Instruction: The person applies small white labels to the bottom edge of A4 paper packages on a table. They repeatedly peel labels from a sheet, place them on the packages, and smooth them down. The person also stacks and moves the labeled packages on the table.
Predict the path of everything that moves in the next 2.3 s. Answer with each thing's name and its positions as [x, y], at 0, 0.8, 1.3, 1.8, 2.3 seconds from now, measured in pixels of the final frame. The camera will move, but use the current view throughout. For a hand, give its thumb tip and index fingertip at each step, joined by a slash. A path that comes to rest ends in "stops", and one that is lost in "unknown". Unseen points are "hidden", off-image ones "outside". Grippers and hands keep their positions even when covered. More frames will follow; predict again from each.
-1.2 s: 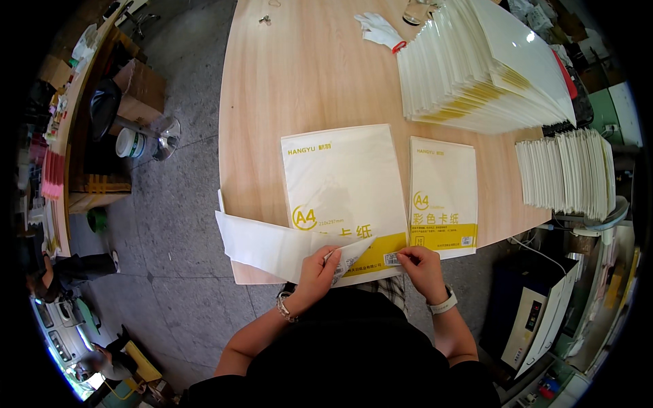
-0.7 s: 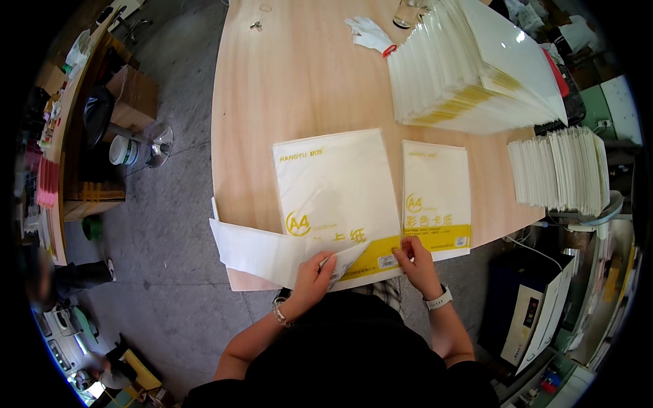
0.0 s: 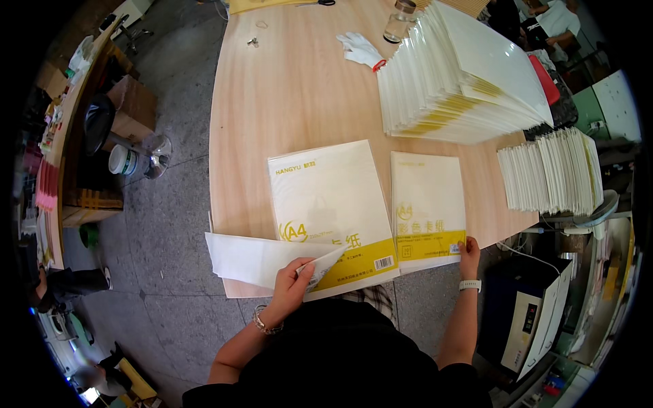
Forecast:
white label backing sheet: [263, 261] [265, 274] stops
small white barcode label: hidden [324, 272] [384, 265] stops
left hand: [312, 266]/[318, 263] [313, 260]/[336, 260] [318, 267]/[329, 267] stops
right hand: [459, 243]/[460, 240] [335, 272]/[330, 267] [390, 261]/[391, 259] [388, 261]/[390, 258] [387, 257]/[395, 244]

